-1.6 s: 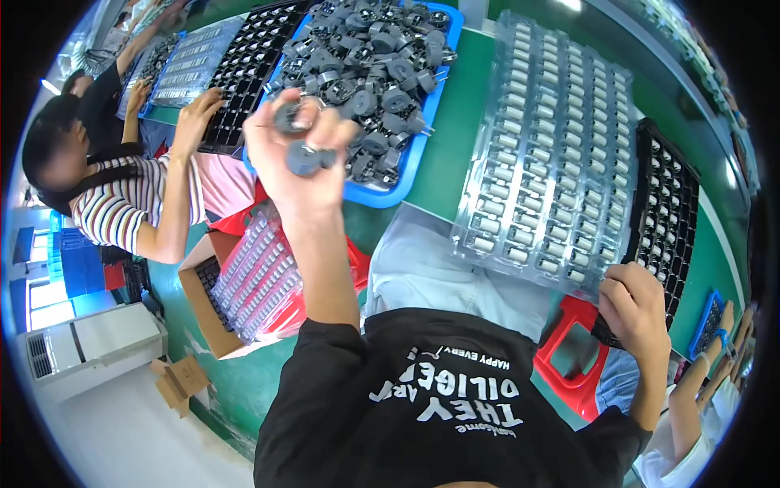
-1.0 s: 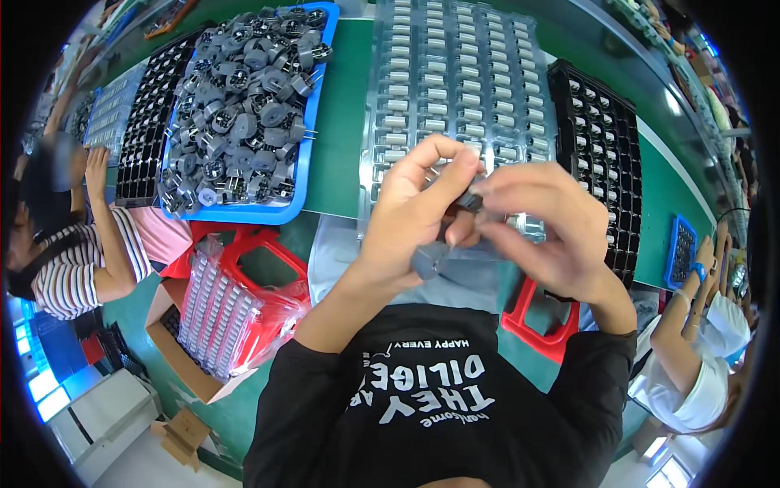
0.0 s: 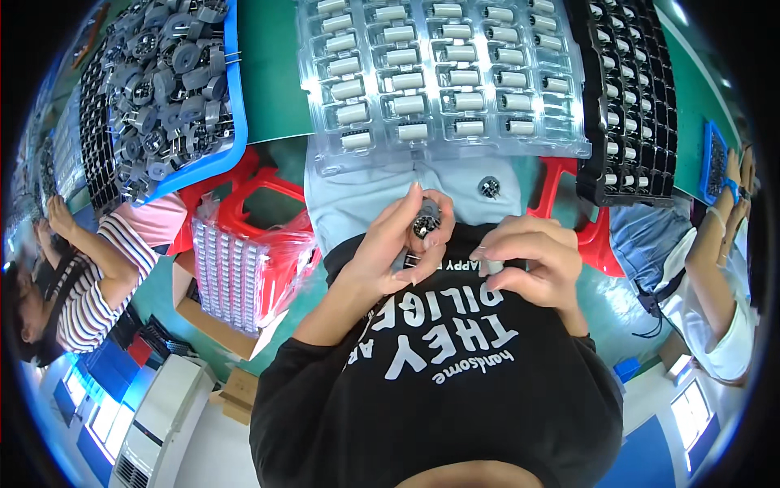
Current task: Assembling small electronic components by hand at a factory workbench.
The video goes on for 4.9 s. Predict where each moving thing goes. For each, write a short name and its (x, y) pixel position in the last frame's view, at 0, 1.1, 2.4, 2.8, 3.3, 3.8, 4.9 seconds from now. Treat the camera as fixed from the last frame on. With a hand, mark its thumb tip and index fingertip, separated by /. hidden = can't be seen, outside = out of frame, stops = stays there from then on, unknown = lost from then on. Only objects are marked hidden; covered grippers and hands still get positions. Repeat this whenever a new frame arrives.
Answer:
gray round plug housing: (425, 221) (456, 223) (472, 212) (568, 134) (561, 110) (582, 101) (634, 130)
gray round plug housing: (489, 187) (489, 187) (489, 187) (489, 187) (493, 192) (487, 192) (518, 253)
gray round plug housing: hidden (416, 213) (431, 221) hidden hidden hidden (479, 236)
small white cylindrical component: (490, 265) (507, 223) (480, 214) hidden hidden hidden hidden
left hand: (409, 179)/(445, 208) (440, 218)/(442, 215) (478, 232)/(471, 194) (478, 214)/(483, 193) (484, 204)/(484, 184) (489, 208)/(486, 184) (499, 279)/(527, 243)
right hand: (479, 290)/(489, 252) (485, 252)/(508, 201) (489, 230)/(495, 206) (580, 153)/(588, 145) (577, 121)/(583, 113) (604, 113)/(611, 104) (641, 152)/(643, 138)

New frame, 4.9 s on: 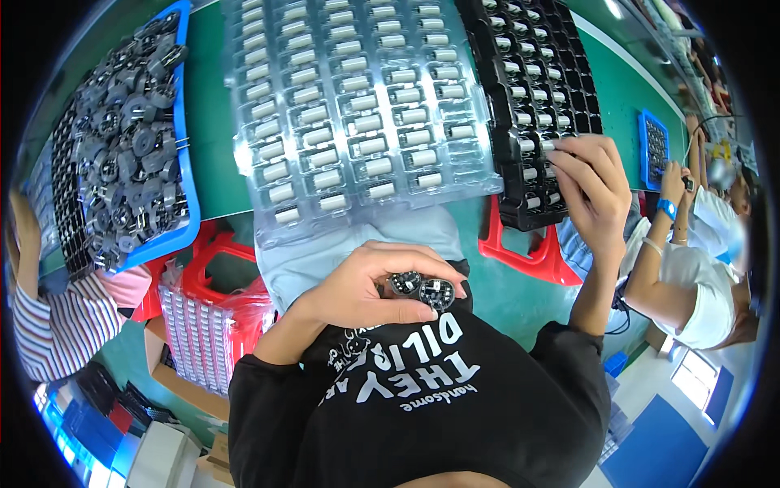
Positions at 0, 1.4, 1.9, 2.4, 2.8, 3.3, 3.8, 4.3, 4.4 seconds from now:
gray round plug housing: (436, 293) (413, 271) (418, 291) (427, 286) (426, 249) (571, 20) (546, 4) hidden hidden
gray round plug housing: (406, 283) (378, 266) (383, 284) (386, 280) (383, 261) (430, 303) (403, 307) (385, 274) (382, 278)
left hand: (431, 317)/(452, 281) (415, 306)/(420, 239) (419, 330)/(432, 259) (426, 318)/(435, 255) (426, 277)/(399, 228) (436, 316)/(449, 292) (427, 325)/(439, 304) (386, 287)/(387, 263) (386, 290)/(384, 264)
right hand: (560, 166)/(556, 153) (443, 287)/(436, 270) (438, 319)/(436, 301) (443, 310)/(440, 285) (445, 259)/(443, 238) (586, 29)/(585, 23) (551, 5)/(551, 1) (426, 185)/(406, 175) (429, 196)/(410, 183)

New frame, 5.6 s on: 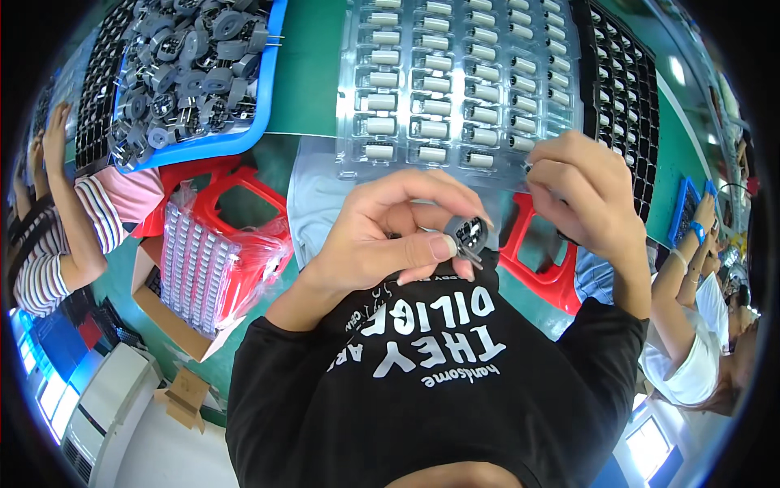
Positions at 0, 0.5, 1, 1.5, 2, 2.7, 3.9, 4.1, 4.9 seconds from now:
gray round plug housing: (467, 234) (483, 236) (489, 246) (626, 55) (642, 70) hidden hidden hidden hidden
gray round plug housing: hidden hidden hidden hidden (440, 253) (419, 223) (411, 222) (415, 233) (435, 234)
small white cylindrical component: (531, 171) (507, 212) hidden hidden hidden hidden hidden hidden hidden
small white cylindrical component: hidden hidden hidden hidden hidden (483, 159) (479, 220) (465, 225) (451, 226)
left hand: (440, 245)/(463, 199) (457, 256)/(475, 198) (472, 271)/(481, 209) (474, 241)/(472, 194) (451, 261)/(460, 239) (434, 227)/(443, 222) (409, 263)/(395, 212) (416, 281)/(404, 222) (445, 273)/(404, 217)
right hand: (540, 192)/(540, 176) (516, 241)/(520, 217) (504, 261)/(503, 241) (646, 85)/(643, 75) (655, 73)/(654, 68) (512, 172)/(495, 153) (476, 245)/(482, 191) (470, 226)/(487, 187) (480, 238)/(481, 201)

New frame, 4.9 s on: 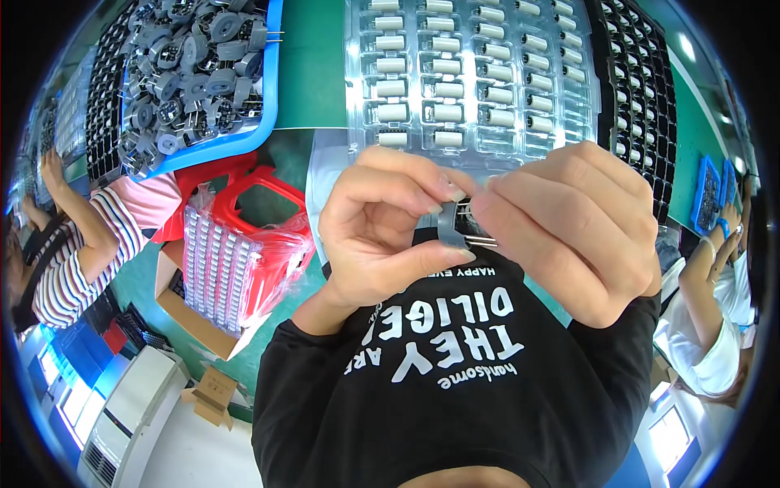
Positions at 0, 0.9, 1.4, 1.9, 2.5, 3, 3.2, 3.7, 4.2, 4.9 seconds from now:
gray round plug housing: (456, 223) (466, 218) (466, 219) (478, 201) (474, 204) (475, 193) (481, 194) (666, 75) (651, 60) hidden
left hand: (469, 265)/(422, 207) (475, 259)/(440, 206) (472, 254)/(440, 203) (473, 230)/(462, 180) (478, 234)/(453, 190) (479, 227)/(451, 182) (483, 220)/(458, 185) outside unknown
right hand: (504, 226)/(503, 187) (502, 221)/(506, 186) (518, 225)/(499, 186) (539, 224)/(528, 178) (523, 213)/(522, 179) (520, 213)/(515, 170) (516, 213)/(516, 173) (678, 90)/(682, 91) (657, 68)/(660, 64) (616, 49)/(614, 36)

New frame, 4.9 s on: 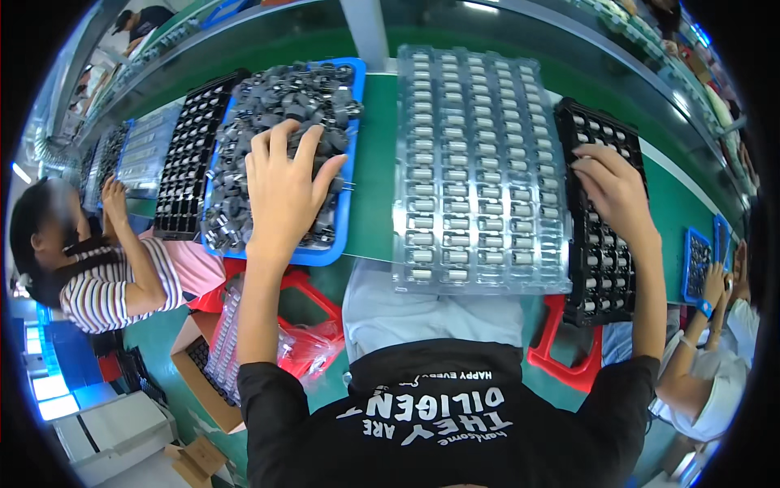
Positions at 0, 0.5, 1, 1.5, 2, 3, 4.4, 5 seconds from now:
gray round plug housing: hidden hidden hidden (431, 233) (467, 260) (491, 255) hidden hidden
gray round plug housing: hidden hidden hidden (394, 241) (418, 257) (448, 271) (434, 224) (435, 231)
small white cylindrical component: (523, 257) (523, 257) (520, 246) (513, 257) (497, 276) (499, 253) hidden hidden
left hand: (334, 157)/(316, 130) (326, 146)/(316, 142) (290, 119)/(288, 109) (427, 249)/(430, 214) (441, 280)/(449, 242) (489, 284)/(466, 247) (443, 244)/(435, 201) (432, 238)/(441, 209)
right hand: (585, 174)/(582, 163) (534, 237)/(529, 226) (533, 263)/(528, 252) (533, 276)/(527, 265) (499, 291)/(500, 257) (507, 273)/(512, 254) (551, 248)/(527, 241) (547, 244)/(526, 236)

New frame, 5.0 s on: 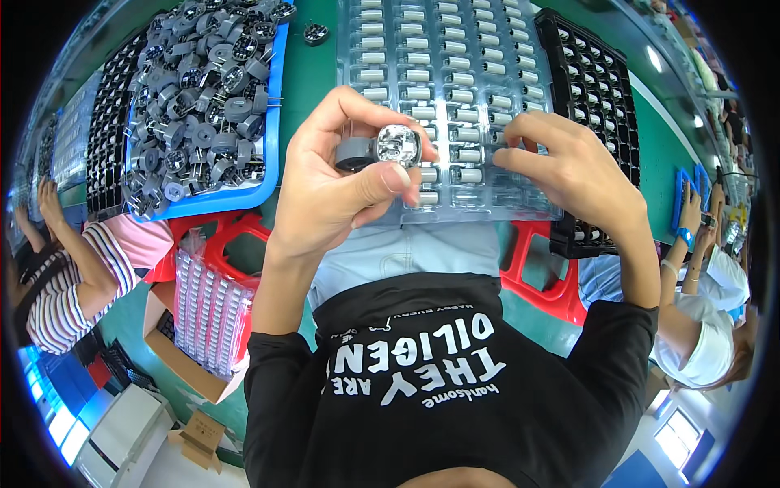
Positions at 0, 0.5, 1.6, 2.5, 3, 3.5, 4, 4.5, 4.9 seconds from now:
gray round plug housing: (397, 145) (421, 144) (482, 194) (485, 199) (490, 182) (628, 130) hidden hidden hidden
gray round plug housing: (353, 154) (385, 182) (451, 183) (447, 190) (438, 189) (415, 158) (399, 124) (374, 116) (395, 124)
small white cylindrical component: (500, 142) (502, 146) (515, 204) (497, 197) (498, 183) hidden hidden hidden hidden
left hand: (395, 154)/(403, 117) (387, 130)/(421, 111) (466, 209)/(470, 154) (479, 222)/(466, 166) (485, 210)/(451, 136) (425, 168)/(435, 114) (411, 144)/(410, 88) (379, 130)/(398, 92) (361, 120)/(401, 87)
right hand: (535, 166)/(511, 155) (531, 174)/(523, 163) (515, 223)/(528, 202) (503, 214)/(503, 192) (510, 203)/(527, 185) (639, 136)/(639, 131) (610, 145)/(607, 129) (494, 189)/(474, 178) (489, 190)/(477, 174)

